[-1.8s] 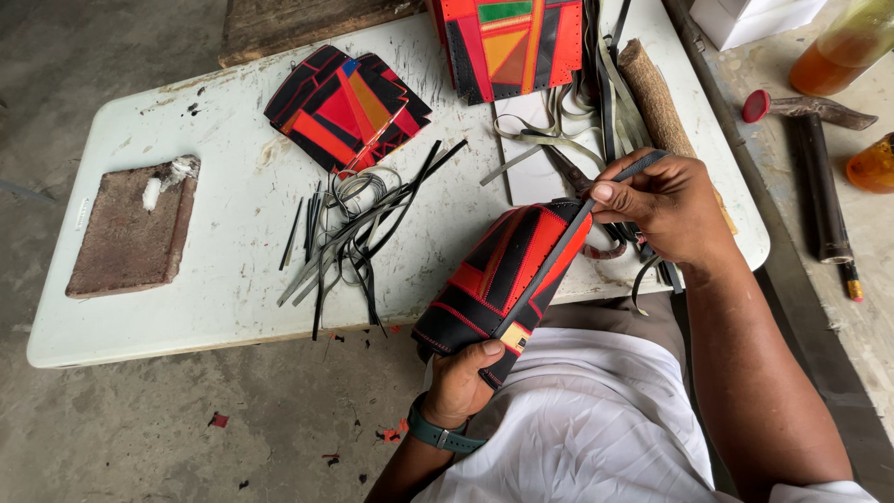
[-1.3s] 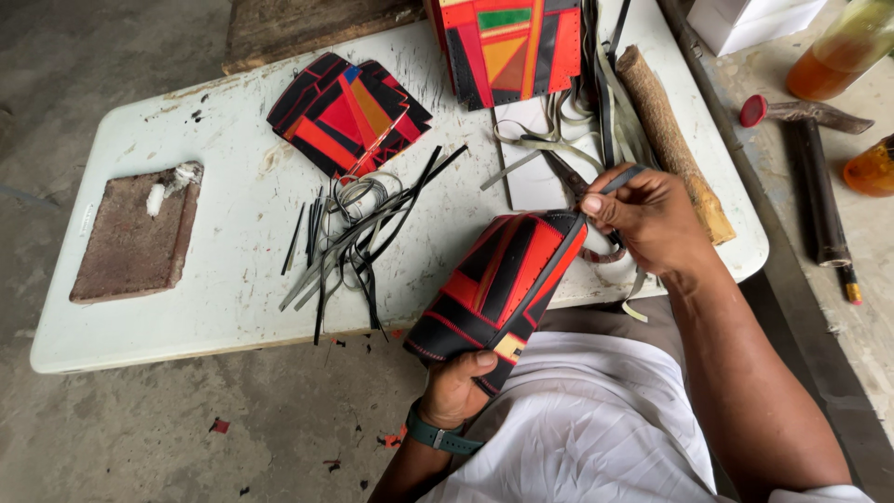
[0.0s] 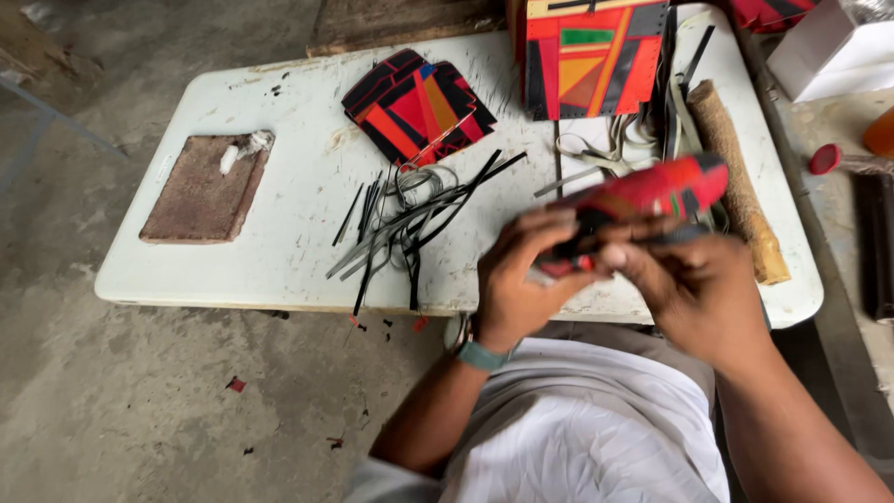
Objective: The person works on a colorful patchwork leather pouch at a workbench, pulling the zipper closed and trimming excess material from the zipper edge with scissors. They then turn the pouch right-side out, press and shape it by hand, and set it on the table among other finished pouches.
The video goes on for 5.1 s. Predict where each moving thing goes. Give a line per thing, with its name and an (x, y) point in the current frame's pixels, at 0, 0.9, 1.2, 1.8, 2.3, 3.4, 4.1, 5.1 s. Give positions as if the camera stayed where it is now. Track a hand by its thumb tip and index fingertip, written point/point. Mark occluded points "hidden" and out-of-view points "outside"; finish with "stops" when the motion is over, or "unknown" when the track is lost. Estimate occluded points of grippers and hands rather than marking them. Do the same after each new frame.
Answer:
patchwork leather pouch: (622, 210) (614, 256) (604, 255) (623, 274) (647, 286) (614, 300) (631, 303) (630, 292)
dark gray leather trim strip: (657, 240) (669, 248) (666, 253) (661, 249) (700, 283) (657, 292) (713, 273) (696, 292)
left hand: (609, 265)/(575, 221) (594, 337)/(557, 289) (579, 310)/(556, 280) (616, 355)/(569, 268) (633, 363)/(601, 293) (587, 334)/(571, 272) (640, 305)/(627, 243) (620, 311)/(624, 260)
right hand: (613, 257)/(611, 244) (691, 231)/(702, 222) (681, 234)/(693, 237) (684, 223)/(695, 214) (736, 261)/(749, 258) (675, 271)/(692, 253) (791, 244)/(786, 233) (760, 237)/(739, 235)

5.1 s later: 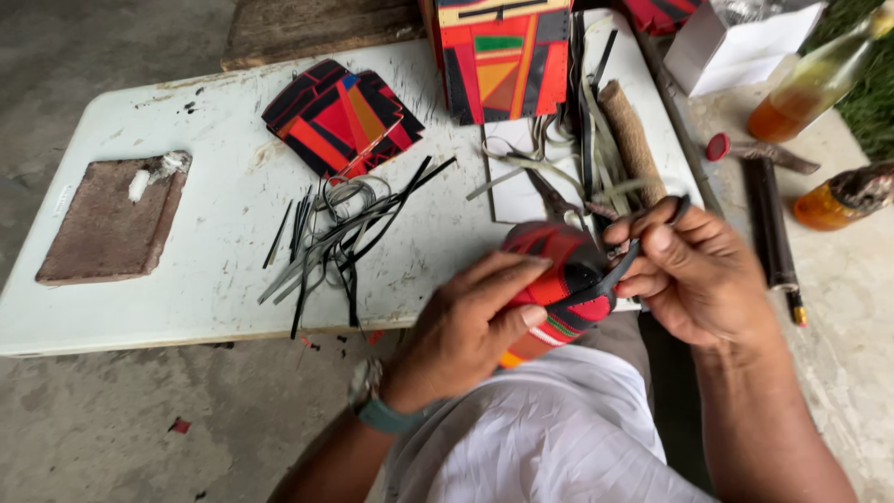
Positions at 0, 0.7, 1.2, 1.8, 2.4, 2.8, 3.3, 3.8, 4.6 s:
patchwork leather pouch: (548, 291) (555, 265) (552, 268) (549, 272) (547, 263) (552, 274) (554, 286) (554, 287) (450, 276)
dark gray leather trim strip: (608, 284) (594, 301) (596, 291) (578, 292) (564, 289) (572, 295) (574, 298) (571, 302) (455, 297)
left hand: (540, 310)/(540, 260) (532, 349)/(501, 306) (534, 354)/(503, 310) (529, 359)/(501, 318) (539, 321)/(514, 271) (529, 325)/(522, 290) (522, 333)/(515, 300) (525, 336)/(516, 302) (432, 345)/(408, 285)
right hand: (659, 227)/(642, 226) (614, 294)/(614, 287) (617, 283)/(625, 268) (590, 285)/(598, 276) (568, 285)/(580, 275) (627, 266)/(631, 259) (625, 259)/(630, 259) (616, 261)/(621, 256) (481, 270)/(487, 183)

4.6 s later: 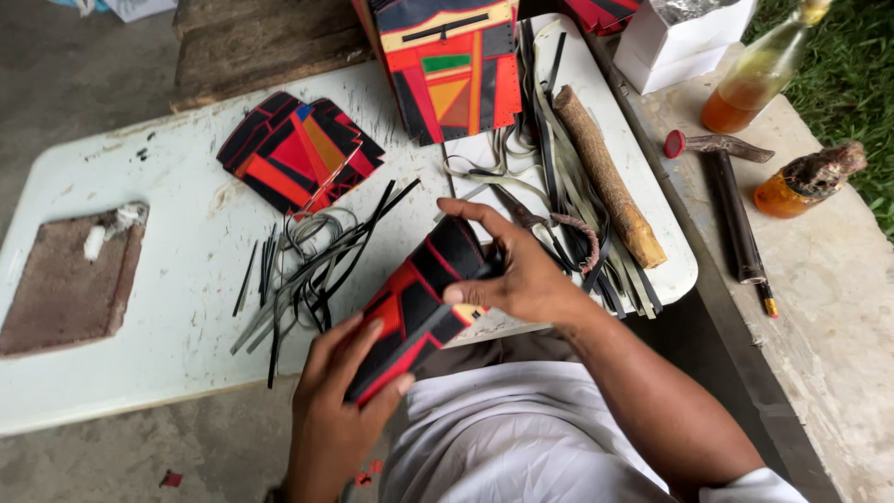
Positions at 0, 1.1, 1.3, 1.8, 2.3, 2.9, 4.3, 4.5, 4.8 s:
patchwork leather pouch: (419, 307) (384, 228) (388, 211) (419, 216) (426, 221) (428, 227) (430, 228) (429, 225) (394, 225)
dark gray leather trim strip: (426, 328) (394, 239) (398, 221) (424, 220) (425, 233) (428, 238) (430, 239) (423, 242) (385, 241)
scissors with wrapped handles: (538, 226) (565, 215) (542, 226) (538, 227) (539, 230) (540, 234) (538, 241) (538, 239) (522, 206)
left hand: (409, 380)/(377, 322) (362, 291)/(325, 256) (368, 277)/(331, 242) (395, 279)/(361, 245) (403, 286)/(373, 251) (406, 289)/(376, 254) (405, 291)/(376, 259) (403, 288)/(374, 256) (370, 288)/(334, 256)
right hand: (449, 298)/(446, 208) (571, 245)/(568, 214) (535, 258)/(558, 219) (526, 252)/(552, 216) (530, 256)/(549, 223) (530, 264)/(550, 227) (526, 270)/(544, 236) (535, 255)/(547, 243) (537, 239)/(536, 189)

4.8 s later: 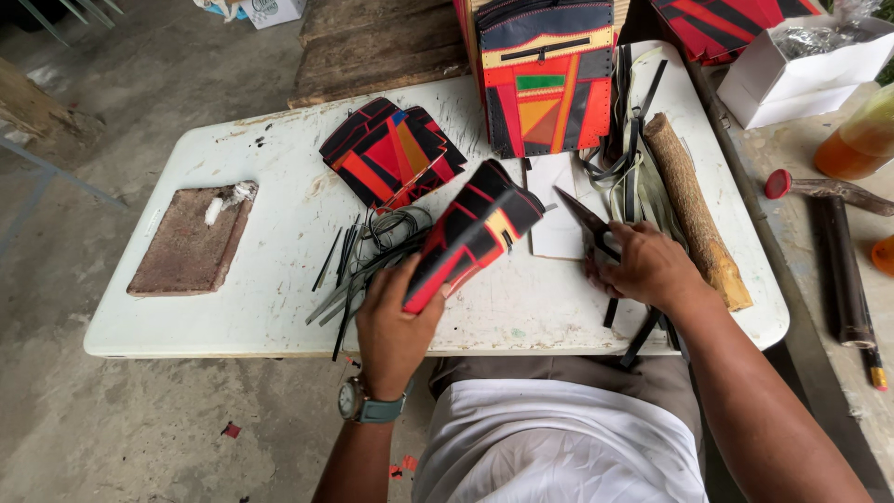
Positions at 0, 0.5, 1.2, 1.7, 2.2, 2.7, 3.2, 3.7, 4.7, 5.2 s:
patchwork leather pouch: (472, 231) (482, 224) (530, 216) (611, 307) (871, 351) outside outside outside outside outside
dark gray leather trim strip: (461, 245) hidden hidden hidden hidden hidden hidden outside outside outside
black pencil with eraser: (873, 363) (873, 363) (873, 363) (873, 363) (878, 353) (882, 344) (885, 321) (888, 293) stops
left hand: (441, 286)/(413, 252) (452, 265)/(431, 227) (403, 212)/(419, 177) (508, 208)/(526, 178) outside outside outside outside outside outside
right hand: (609, 265)/(615, 215) outside/(817, 492) (578, 297)/(577, 252) (557, 308)/(572, 233) outside outside outside outside outside outside

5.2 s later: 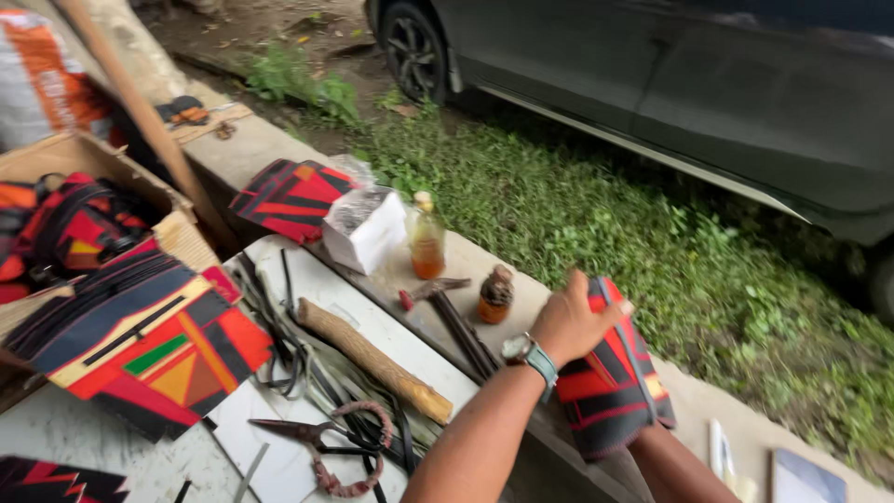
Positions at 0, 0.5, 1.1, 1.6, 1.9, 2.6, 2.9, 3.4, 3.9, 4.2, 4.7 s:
patchwork leather pouch: (612, 374) (614, 371) (612, 369) (613, 373) (611, 376) (615, 374) (665, 377) (628, 372) (616, 370) (609, 364) (607, 364)
dark gray leather trim strip: (633, 356) (640, 352) (641, 359) (645, 358) (639, 364) (605, 372) hidden hidden hidden hidden hidden
hammer with red face: (453, 321) (453, 321) (453, 321) (453, 321) (453, 321) (453, 321) (453, 321) (453, 321) (438, 314) (422, 302) (409, 295)
small amber glue jar with crusted top: (494, 295) (494, 295) (494, 295) (494, 295) (494, 295) (494, 295) (494, 295) (494, 295) (501, 293) (468, 280) (443, 273)
black pencil with eraser: (482, 349) (482, 349) (482, 349) (482, 349) (482, 349) (482, 349) (482, 349) (482, 349) (499, 402) (487, 383) (474, 392)
corked bottle of amber liquid: (426, 240) (426, 240) (426, 240) (426, 240) (426, 240) (426, 240) (426, 240) (426, 240) (426, 240) (417, 231) (413, 225)
left hand: (629, 307)/(583, 282) (625, 313)/(578, 272) (638, 323)/(594, 262) (649, 332)/(616, 263) (647, 339)/(616, 273) (609, 334)/(570, 274) (592, 334)/(579, 294) (563, 336)/(560, 314) (523, 309)/(484, 263) (485, 298)/(456, 262) (465, 288)/(420, 253)
right hand: (575, 342)/(563, 317) (607, 312)/(589, 290) (601, 322)/(583, 302) (587, 363)/(587, 328) (585, 437)/(575, 396) (617, 464)/(607, 416) (617, 342)/(604, 316) (604, 355)/(587, 333) (594, 349)/(579, 330) (591, 350)/(578, 332) (587, 343)/(574, 327)

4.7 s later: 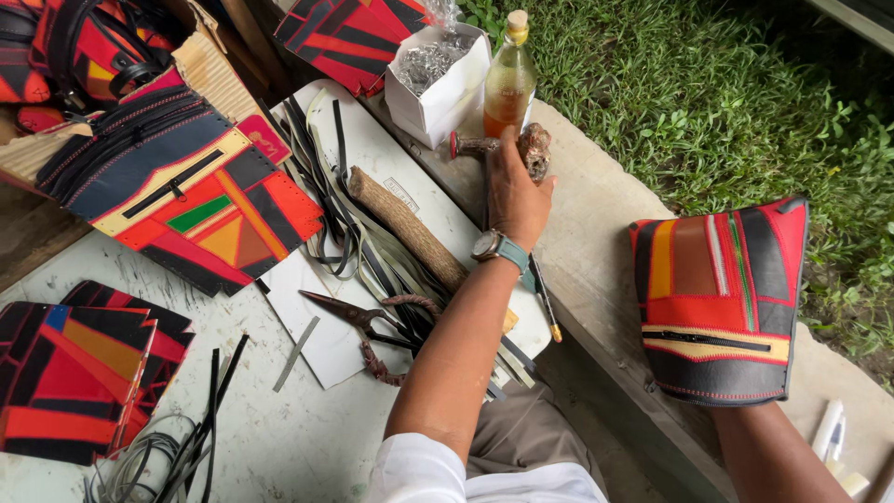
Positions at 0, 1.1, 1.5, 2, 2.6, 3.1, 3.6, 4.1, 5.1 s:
patchwork leather pouch: (717, 300) (721, 294) (722, 295) (712, 296) (714, 307) (703, 309) (699, 305) (699, 297) (676, 309)
hammer with red face: (486, 175) (486, 194) stops
black pencil with eraser: (545, 300) (548, 252) (500, 194) (501, 220) stops
corked bottle of amber liquid: (508, 81) (510, 101) stops
left hand: (556, 176)/(509, 121) (566, 320)/(565, 319) (502, 248)/(510, 250) (696, 217)/(679, 160) (792, 252)/(770, 157) (767, 254)/(751, 168) (749, 253)/(740, 167) (747, 248)/(740, 163) (637, 272)/(603, 223)
right hand: (700, 272)/(684, 248) (697, 263)/(680, 241) (703, 263)/(686, 240) (709, 211)/(671, 181) (689, 260)/(683, 224) (655, 313)/(652, 270) (676, 378)/(662, 351) (707, 410)/(687, 370) (746, 398)/(749, 339)

